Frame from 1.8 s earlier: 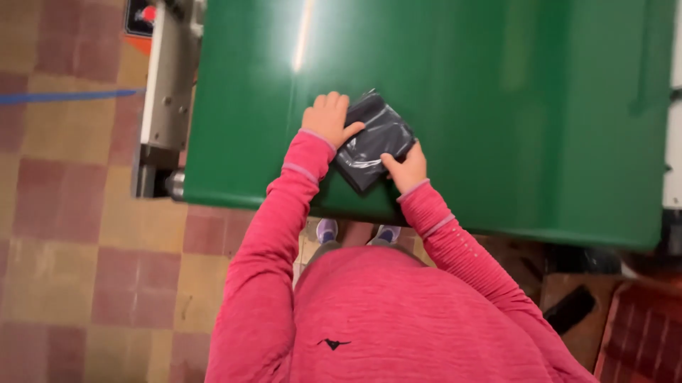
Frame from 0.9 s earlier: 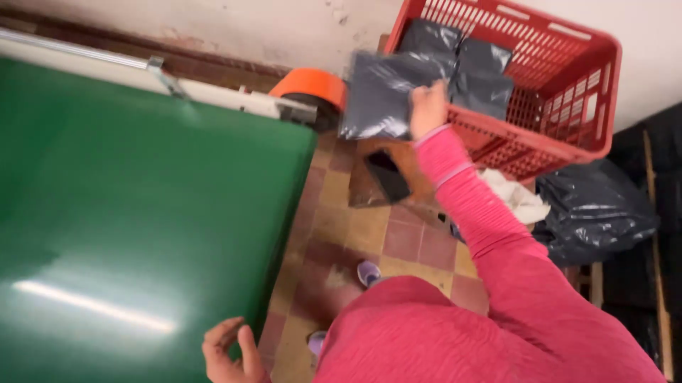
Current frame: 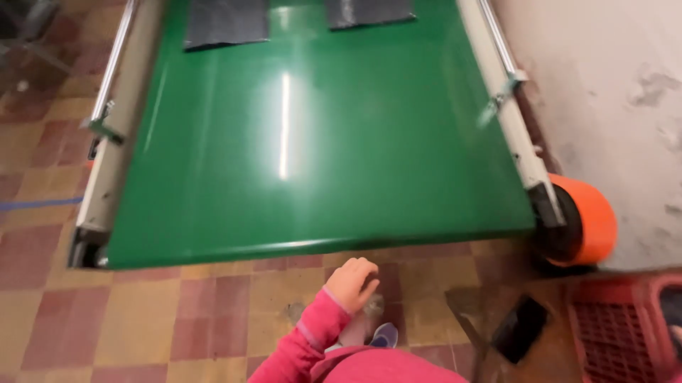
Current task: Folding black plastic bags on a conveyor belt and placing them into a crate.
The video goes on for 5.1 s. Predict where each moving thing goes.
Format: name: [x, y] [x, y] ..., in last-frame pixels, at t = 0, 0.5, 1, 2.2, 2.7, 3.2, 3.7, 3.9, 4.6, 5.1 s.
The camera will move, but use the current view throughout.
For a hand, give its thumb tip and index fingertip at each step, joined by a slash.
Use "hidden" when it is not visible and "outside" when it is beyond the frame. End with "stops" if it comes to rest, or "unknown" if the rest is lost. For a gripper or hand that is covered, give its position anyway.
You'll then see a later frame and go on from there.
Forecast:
black plastic bag: [227, 21] [227, 21] [214, 159] [197, 148] [241, 169] [232, 163] [211, 177] [199, 170] [264, 186] [255, 177]
left hand: [375, 283]/[373, 275] [268, 258]/[253, 241] [210, 260]/[197, 233] [144, 229]/[137, 218] [195, 128]/[195, 123] [203, 141]/[205, 136] [169, 184]/[172, 176] [176, 208]/[163, 189] [238, 175]/[240, 188] [317, 244]/[331, 206]

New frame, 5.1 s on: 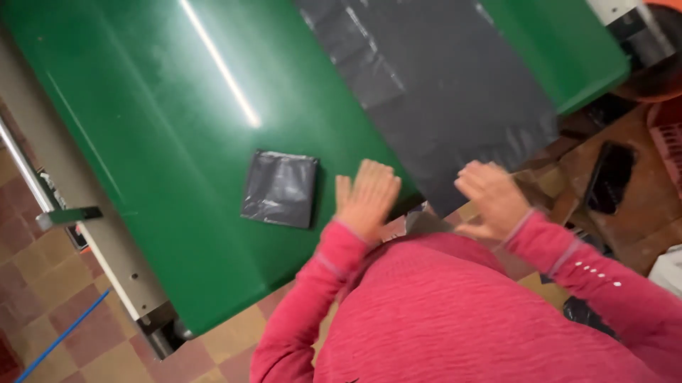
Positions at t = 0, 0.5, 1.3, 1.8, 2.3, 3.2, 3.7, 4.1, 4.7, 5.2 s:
black plastic bag: [280, 188] [280, 188] [280, 188] [280, 188] [280, 188] [280, 188] [444, 170] [306, 213] outside outside
black plastic bag: [437, 85] [417, 79] [395, 73] [406, 89] [435, 89] [435, 99] [478, 128] [299, 191] outside outside
left hand: [390, 222]/[384, 176] [430, 169]/[433, 161] [356, 60]/[341, 55] [356, 121]/[335, 113] [429, 130]/[421, 134] [402, 130]/[389, 130] [461, 108]/[447, 86] [286, 183]/[274, 172] [449, 203]/[447, 186] [495, 203]/[498, 185]
right hand: [456, 228]/[454, 184] [553, 125]/[543, 115] outside [476, 78]/[471, 71] [434, 152]/[420, 136] [433, 124]/[424, 98] [471, 152]/[507, 138] [301, 192]/[293, 142] outside outside

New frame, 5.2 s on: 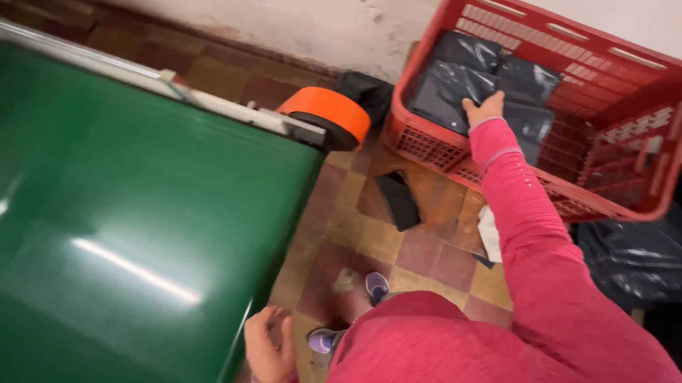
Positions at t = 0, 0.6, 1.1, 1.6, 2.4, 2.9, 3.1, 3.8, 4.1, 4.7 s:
black plastic bag: hidden [231, 209] [231, 209] [231, 209] [231, 209] [231, 209] [231, 209] [231, 209] [231, 209] [213, 233]
left hand: [284, 318]/[269, 308] [264, 363]/[230, 359] outside outside outside outside outside outside outside [256, 324]/[254, 306]
right hand: [463, 99]/[498, 88] [363, 172]/[376, 155] outside outside [44, 376]/[29, 366] outside outside outside outside [309, 240]/[276, 234]

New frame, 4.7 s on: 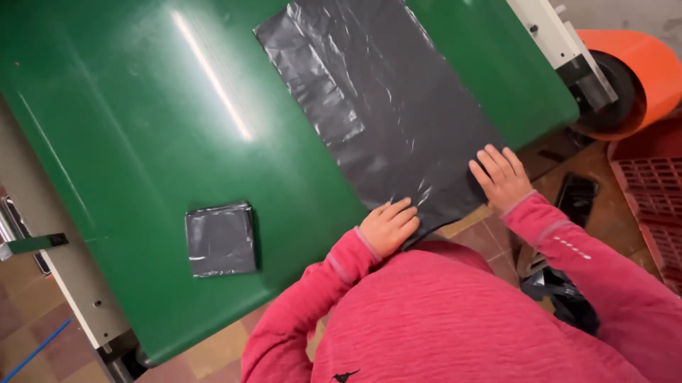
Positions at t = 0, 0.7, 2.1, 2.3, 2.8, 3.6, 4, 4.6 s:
black plastic bag: [222, 240] [222, 240] [222, 240] [222, 240] [222, 240] [241, 254] [389, 210] hidden
black plastic bag: [384, 112] [352, 102] [396, 130] [398, 121] [408, 118] [245, 223] [379, 176] hidden
left hand: [404, 229]/[416, 214] [274, 62]/[259, 61] [377, 143]/[381, 153] [359, 98]/[356, 121] [359, 151]/[350, 145] [221, 235]/[206, 234] [333, 259]/[316, 252] [459, 300]/[453, 289]
right hand: [486, 189]/[470, 164] [354, 11]/outside [397, 180]/[385, 168] [422, 139]/[418, 134] [401, 139]/[397, 126] [239, 236]/[227, 194] [443, 207]/[443, 190] outside

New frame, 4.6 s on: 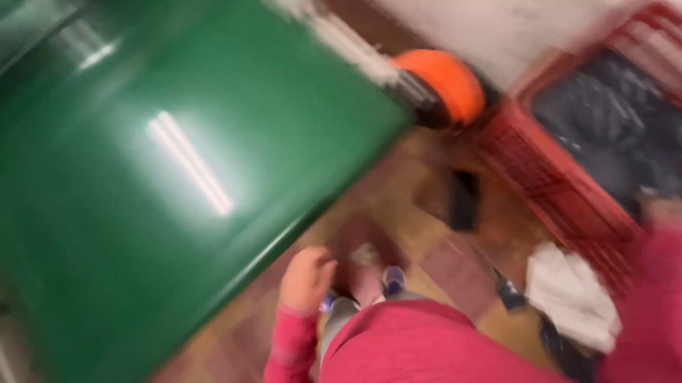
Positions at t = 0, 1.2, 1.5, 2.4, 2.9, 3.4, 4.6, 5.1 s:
black plastic bag: hidden hidden hidden [157, 253] [170, 277] [164, 286] [158, 223] [151, 244]
left hand: [331, 267]/[325, 256] [290, 344]/[286, 341] [260, 345]/[255, 344] [197, 318]/[161, 323] [152, 344]/[150, 337] outside [77, 223]/[56, 220] [76, 263]/[120, 242]
right hand: [599, 154]/[614, 142] [335, 306]/[333, 295] [318, 316]/[314, 305] [255, 295]/[249, 275] [218, 295]/[206, 292] [260, 322]/[249, 312] [165, 172]/[162, 157] [140, 220]/[130, 220]

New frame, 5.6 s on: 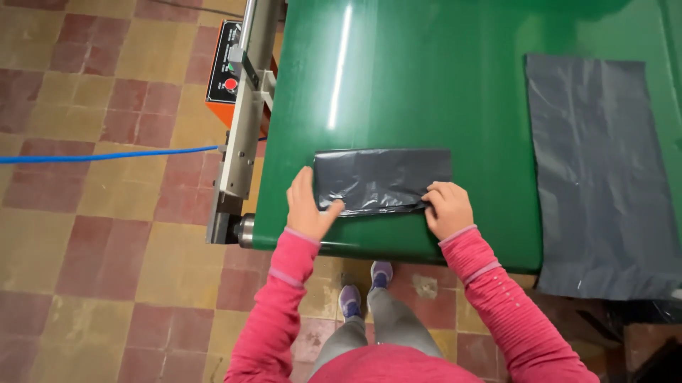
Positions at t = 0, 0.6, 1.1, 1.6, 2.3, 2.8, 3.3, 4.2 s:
black plastic bag: [382, 182] [385, 198] [395, 193] [372, 200] stops
black plastic bag: [601, 176] [601, 176] [601, 176] [573, 181] [524, 187] [514, 150] [522, 187] [546, 227]
left hand: [339, 203]/[315, 169] [373, 188]/[373, 206] [401, 208]/[385, 182] [544, 277]/[559, 275] [537, 108]/[523, 102] [561, 142]/[553, 132] [479, 132]/[494, 144] [584, 215]/[559, 225]
right hand: [429, 208]/[426, 197] [395, 236]/[386, 224] [458, 268]/[441, 257] [612, 253]/[585, 248] [620, 143]/[634, 132] [569, 139]/[575, 121] [609, 209]/[611, 201] [560, 268]/[552, 252]

